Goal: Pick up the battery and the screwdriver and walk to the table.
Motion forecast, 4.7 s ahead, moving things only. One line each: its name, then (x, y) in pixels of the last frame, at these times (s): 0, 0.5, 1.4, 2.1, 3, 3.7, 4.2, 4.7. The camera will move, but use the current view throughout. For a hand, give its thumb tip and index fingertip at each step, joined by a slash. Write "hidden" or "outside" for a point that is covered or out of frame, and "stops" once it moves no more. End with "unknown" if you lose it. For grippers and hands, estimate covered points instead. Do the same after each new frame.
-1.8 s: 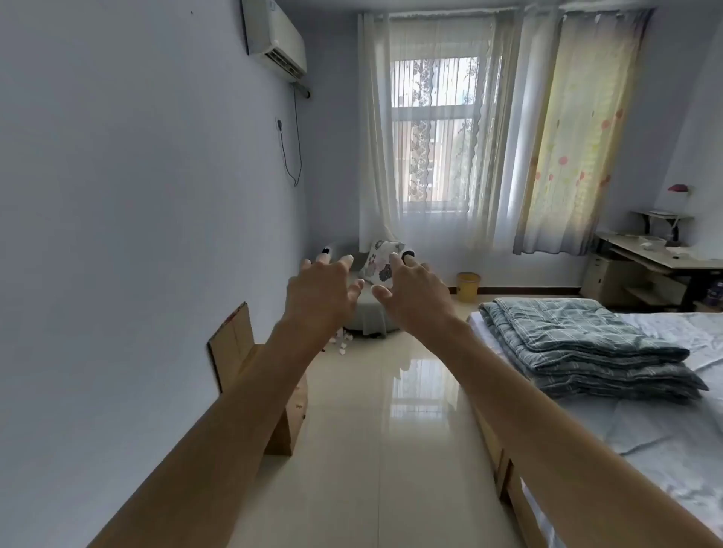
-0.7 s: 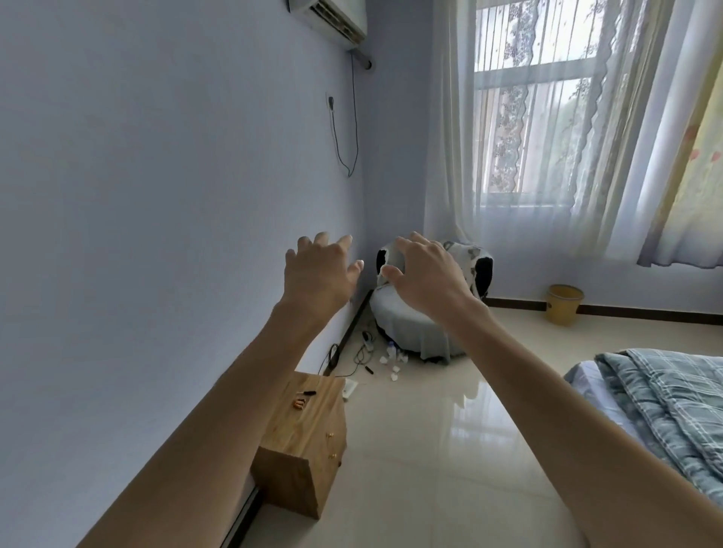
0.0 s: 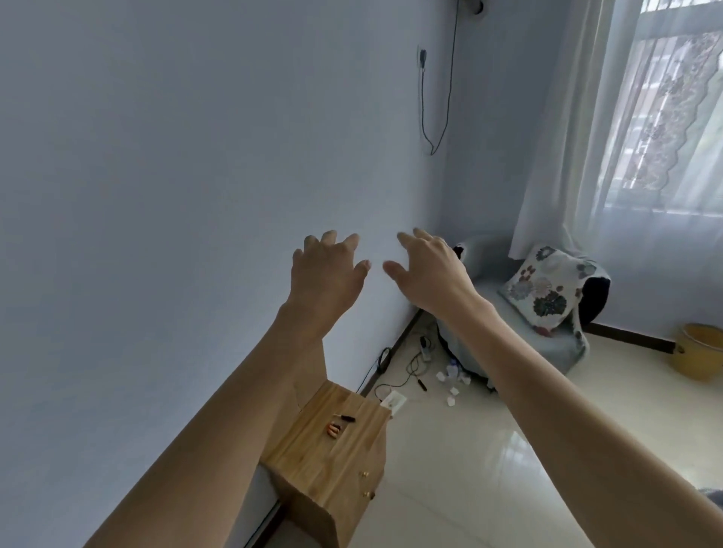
left hand: (367, 260)/(352, 236) (370, 230)/(353, 211) (319, 287)/(305, 277) (337, 398)/(316, 390) (348, 428)/(326, 429) (347, 424)/(329, 424) stops
right hand: (389, 257)/(404, 242) (392, 226)/(397, 217) (334, 284)/(334, 279) (349, 378)/(342, 372) (349, 422)/(353, 413) (347, 422)/(350, 416) (348, 418)/(352, 417) (350, 417)/(355, 415)

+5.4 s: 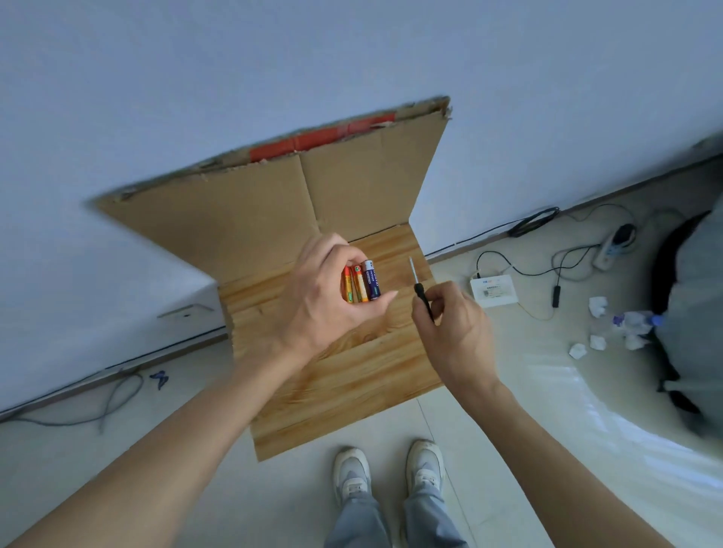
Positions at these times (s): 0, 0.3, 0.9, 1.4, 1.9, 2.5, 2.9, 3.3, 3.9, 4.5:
bunch of AA batteries: (360, 282) (468, 217) hidden hidden hidden hidden hidden hidden hidden hidden
small black-handled screwdriver: (419, 289) (559, 244) hidden hidden hidden hidden hidden hidden hidden hidden
left hand: (392, 288)/(354, 264) (549, 232)/(466, 174) unknown
right hand: (418, 295)/(427, 302) (553, 255)/(560, 271) unknown

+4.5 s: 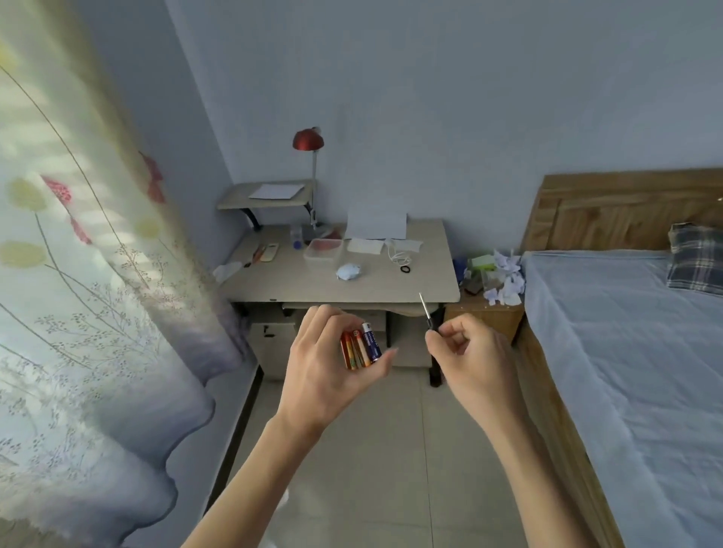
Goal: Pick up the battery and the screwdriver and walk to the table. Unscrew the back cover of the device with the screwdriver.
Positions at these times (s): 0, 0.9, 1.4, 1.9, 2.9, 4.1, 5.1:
bunch of AA batteries: (359, 347) (352, 214) (371, 220) (370, 248) (364, 263) (365, 252) (364, 253)
small black-handled screwdriver: (430, 323) (396, 212) (414, 219) (422, 259) (424, 278) (425, 269) (384, 247)
left hand: (392, 346)/(356, 326) (365, 212)/(352, 208) (382, 213)/(368, 216) (379, 241)/(367, 244) (374, 255)/(360, 260) (375, 241)/(358, 247) (346, 281)/(344, 264)
right hand: (430, 333)/(439, 340) (395, 217)/(398, 219) (413, 223)/(417, 223) (419, 263)/(423, 262) (420, 283)/(425, 281) (424, 272)/(427, 273) (386, 250)/(387, 248)

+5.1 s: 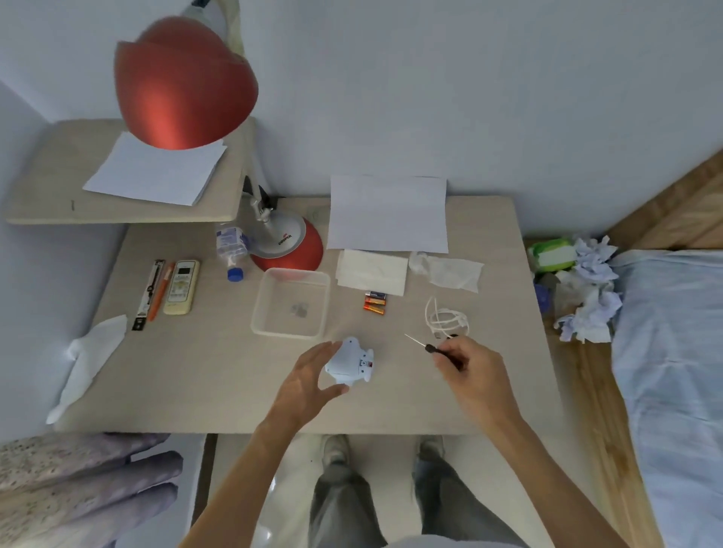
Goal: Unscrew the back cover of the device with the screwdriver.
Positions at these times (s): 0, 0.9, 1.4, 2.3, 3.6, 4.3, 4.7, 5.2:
small black-handled screwdriver: (432, 348) (384, 365) (383, 363) (391, 364) (396, 360) (396, 362) (389, 361) (420, 364)
left hand: (347, 390)/(339, 343) (358, 382)/(359, 345) stops
right hand: (437, 358)/(438, 355) (390, 366)/(389, 367) (394, 357)/(395, 366) (389, 371)/(389, 366) (400, 368)/(399, 354) (393, 361)/(395, 359) (392, 368)/(387, 361) (418, 363)/(415, 359)

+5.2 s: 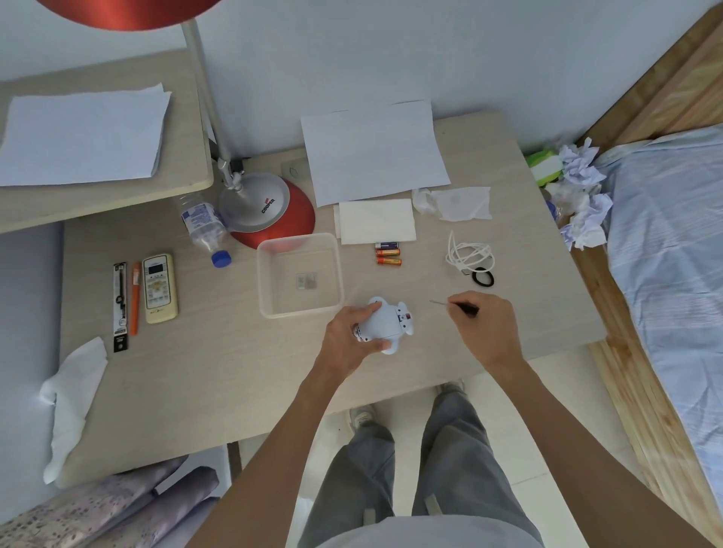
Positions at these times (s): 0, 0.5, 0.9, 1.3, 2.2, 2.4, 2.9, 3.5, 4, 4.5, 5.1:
small black-handled screwdriver: (460, 306) (474, 312) (471, 306) (478, 313) stops
left hand: (390, 344)/(377, 306) (389, 346)/(375, 307) (388, 346)/(374, 306) (387, 346)/(373, 306) (403, 321)/(388, 306) (404, 320)/(389, 306) (397, 341)/(386, 308) (406, 334)/(406, 318) (400, 346)/(407, 321) (405, 344)/(400, 317) (390, 347)/(382, 310)
right hand: (454, 306)/(450, 302) (476, 319)/(471, 311) (475, 313)/(472, 309) (398, 349)/(391, 301) (399, 345)/(392, 314) (396, 345)/(391, 313) (398, 347)/(393, 317) (398, 345)/(392, 313) (400, 350)/(407, 324) (399, 349)/(393, 316) (402, 349)/(396, 318)

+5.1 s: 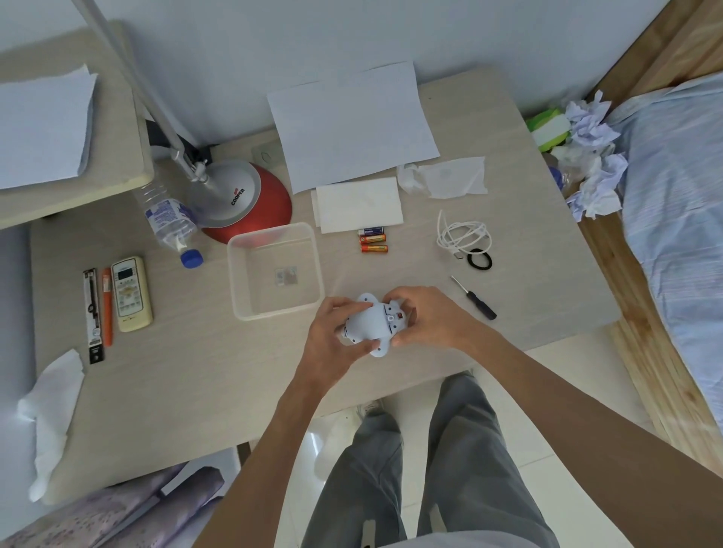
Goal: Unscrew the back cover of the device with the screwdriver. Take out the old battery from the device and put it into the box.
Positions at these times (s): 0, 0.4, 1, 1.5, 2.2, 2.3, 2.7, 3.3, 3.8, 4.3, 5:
light blue battery cover: (367, 324) (360, 331) (291, 366) (294, 358) (291, 352) stops
left hand: (379, 342)/(368, 303) (372, 346)/(360, 305) (305, 379)/(292, 347) (309, 378)/(288, 335) (375, 343)/(385, 307) (374, 342)/(383, 307) (373, 341)/(381, 304) (381, 346)/(388, 309) (383, 351)/(386, 312) (380, 326)/(382, 307) (374, 326)/(375, 316)

